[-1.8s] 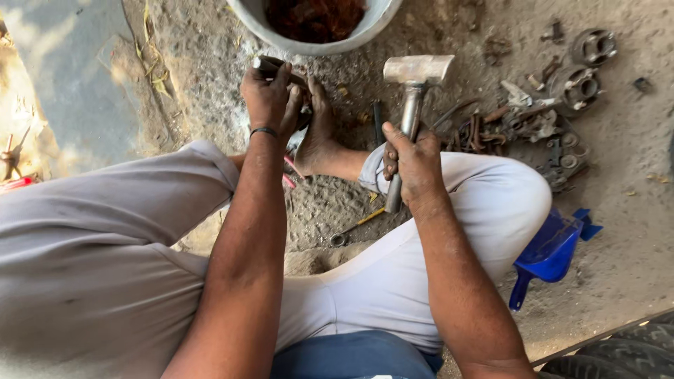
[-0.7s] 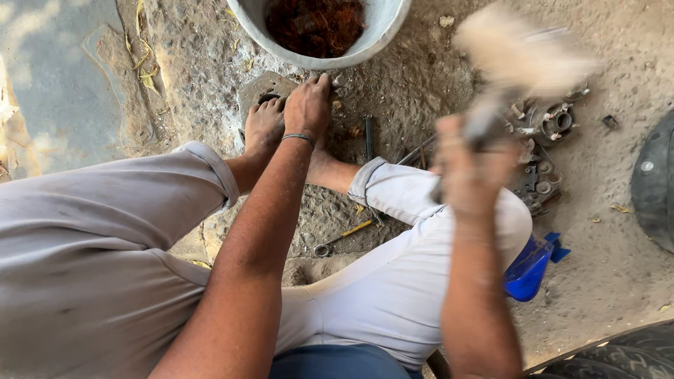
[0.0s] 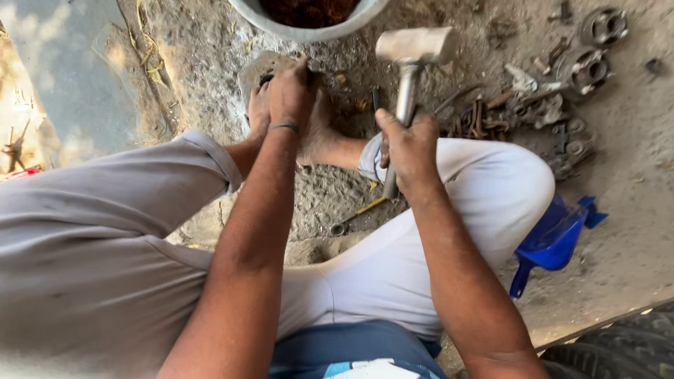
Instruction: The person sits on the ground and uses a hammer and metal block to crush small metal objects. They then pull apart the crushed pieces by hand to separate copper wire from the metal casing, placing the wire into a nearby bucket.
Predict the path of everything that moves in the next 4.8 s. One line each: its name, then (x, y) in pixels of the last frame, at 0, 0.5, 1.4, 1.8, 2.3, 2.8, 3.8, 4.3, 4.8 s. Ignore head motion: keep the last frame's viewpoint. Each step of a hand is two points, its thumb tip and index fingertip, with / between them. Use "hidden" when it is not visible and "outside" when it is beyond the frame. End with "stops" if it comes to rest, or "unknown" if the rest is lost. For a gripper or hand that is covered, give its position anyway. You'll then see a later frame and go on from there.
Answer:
steel hammer: (411, 67) (418, 68) (475, 74) (384, 81) (416, 76) (593, 36) (400, 62) (559, 27) (366, 70)
grey steel punch: (310, 67) (279, 51) (320, 65) (285, 63) (277, 49) (311, 60) (301, 54) (330, 56) (308, 54)
left hand: (318, 73)/(310, 67) (299, 56)/(292, 57) (324, 67)/(318, 66) (305, 66)/(295, 64) (298, 59)/(293, 60) (319, 68)/(312, 57) (312, 62)/(302, 56) (327, 63)/(324, 58) (313, 59)/(306, 50)
right hand: (383, 118)/(392, 123) (388, 110)/(394, 121) (405, 47)/(403, 57) (358, 132)/(368, 134) (385, 113)/(391, 124) (495, 69)/(477, 101) (377, 108)/(386, 117) (478, 74)/(480, 87) (356, 124)/(364, 125)

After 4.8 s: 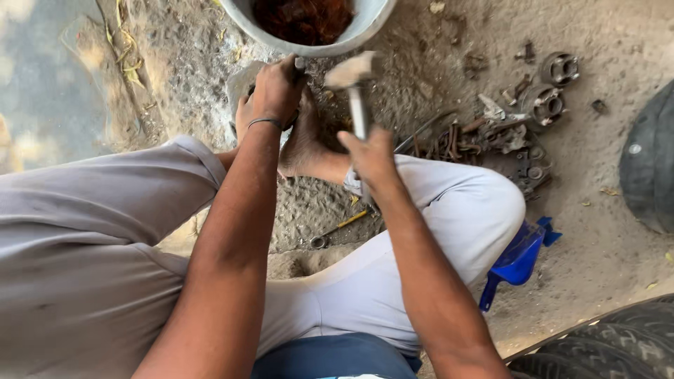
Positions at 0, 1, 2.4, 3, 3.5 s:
steel hammer: (355, 86) (465, 60) (369, 118) stops
grey steel punch: (299, 66) (307, 69) (314, 83) (386, 88) (386, 88)
dark metal rod: (365, 121) (365, 121) (365, 121) (337, 122) (331, 120)
left hand: (305, 72)/(299, 63) (317, 73)/(308, 65) (344, 83)/(341, 80) (286, 81)/(269, 76) (290, 77)/(283, 67)
right hand: (345, 138)/(352, 140) (412, 106)/(411, 125) (361, 130)/(370, 128) (332, 125)/(340, 131) (333, 120)/(340, 125)

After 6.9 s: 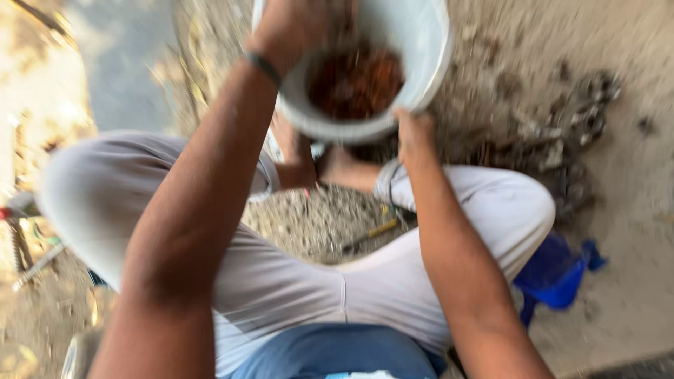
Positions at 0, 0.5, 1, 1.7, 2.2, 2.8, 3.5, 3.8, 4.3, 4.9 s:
grey metal bucket: (353, 55) (313, 97) (309, 73) (319, 92) stops
crushed copper wire coil piece: (339, 19) (300, 66) (298, 66) (305, 91) (326, 87) (336, 93) (336, 93) (334, 76) (328, 86) (339, 89)
left hand: (350, 16)/outside (314, 56)/(312, 42) (308, 61)/(311, 38) (312, 84)/(313, 70) (329, 87)/(332, 79) (330, 72)/(344, 66) (326, 71)/(339, 64) (329, 68)/(336, 60) (323, 80)/(322, 90) (332, 83)/(340, 79)
right hand: (389, 101)/(397, 100) (375, 146)/(373, 147) (373, 112)/(383, 110) (351, 112)/(366, 95) (325, 101)/(331, 95) (353, 86)/(347, 81) (354, 90)/(351, 87) (344, 88)/(348, 80) (332, 97)/(337, 89) (349, 91)/(350, 87)

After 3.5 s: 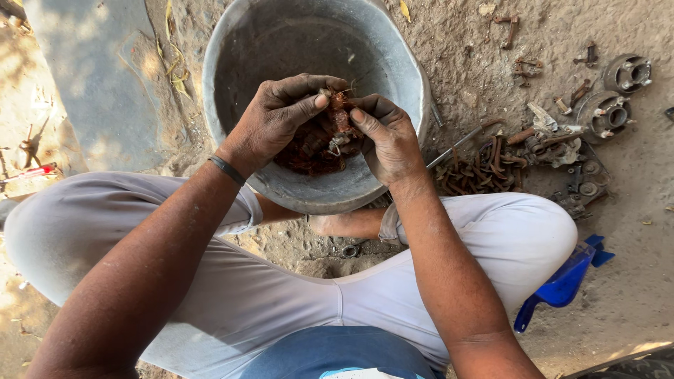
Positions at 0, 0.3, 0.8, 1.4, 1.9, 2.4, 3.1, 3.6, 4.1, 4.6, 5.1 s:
crushed copper wire coil piece: (338, 120) (334, 100) (328, 109) (340, 109) (336, 129) (337, 118) (344, 109) (336, 102) (319, 84) (333, 97) (337, 94)
left hand: (326, 101)/(341, 87) (329, 98)/(337, 81) (322, 102)/(321, 110) (332, 112)/(341, 100) (335, 142)/(334, 127) (319, 97)/(324, 102) (341, 116)/(338, 113) (326, 102)/(308, 95) (320, 95)/(309, 77) (338, 109)/(336, 72) (333, 90)/(329, 85)
right hand: (359, 113)/(355, 108) (347, 110)/(351, 101) (333, 123)/(339, 112) (352, 107)/(353, 102) (340, 126)/(342, 124) (352, 112)/(341, 94) (353, 110)/(350, 108) (344, 112)/(352, 122) (346, 116)/(359, 97) (359, 105)/(355, 100) (346, 114)/(355, 106)

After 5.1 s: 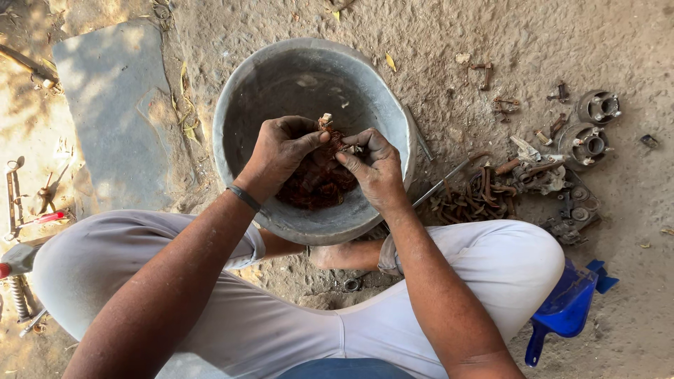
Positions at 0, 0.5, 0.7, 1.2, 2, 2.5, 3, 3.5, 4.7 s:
crushed copper wire coil piece: (331, 138) (333, 139) (328, 143) (337, 152) (335, 142) (351, 147) (334, 142) (333, 136) (350, 145)
left hand: (326, 135)/(323, 130) (329, 142)/(321, 145) (331, 141)/(324, 140) (336, 154)/(336, 141) (334, 140)/(332, 142) (348, 166)/(340, 170) (311, 157)/(315, 132) (322, 134)/(318, 136) (345, 163)/(343, 138)
right hand: (340, 154)/(347, 147) (339, 155)/(347, 147) (330, 161)/(337, 149) (343, 157)/(336, 158) (337, 154)/(344, 158) (352, 150)/(362, 154) (348, 145)/(353, 144) (343, 153)/(343, 140) (365, 140)/(364, 121)

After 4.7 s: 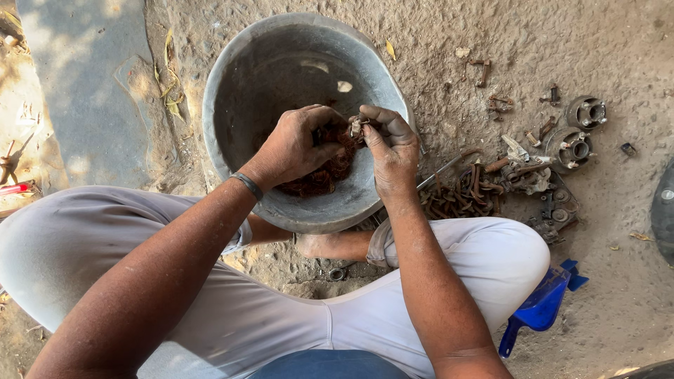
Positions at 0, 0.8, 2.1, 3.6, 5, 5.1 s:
crushed copper wire coil piece: (349, 131) (350, 131) (335, 131) (337, 122) (317, 114) (321, 116)
left hand: (343, 149)/(342, 122) (344, 141)/(340, 129) (336, 120)/(342, 93) (316, 126)/(343, 104) (323, 123)/(317, 112) (324, 127)/(318, 114)
right hand: (365, 127)/(365, 107) (368, 123)/(366, 126) (357, 127)/(361, 127) (350, 136)/(346, 119) (346, 141)/(351, 128) (348, 141)/(352, 131)

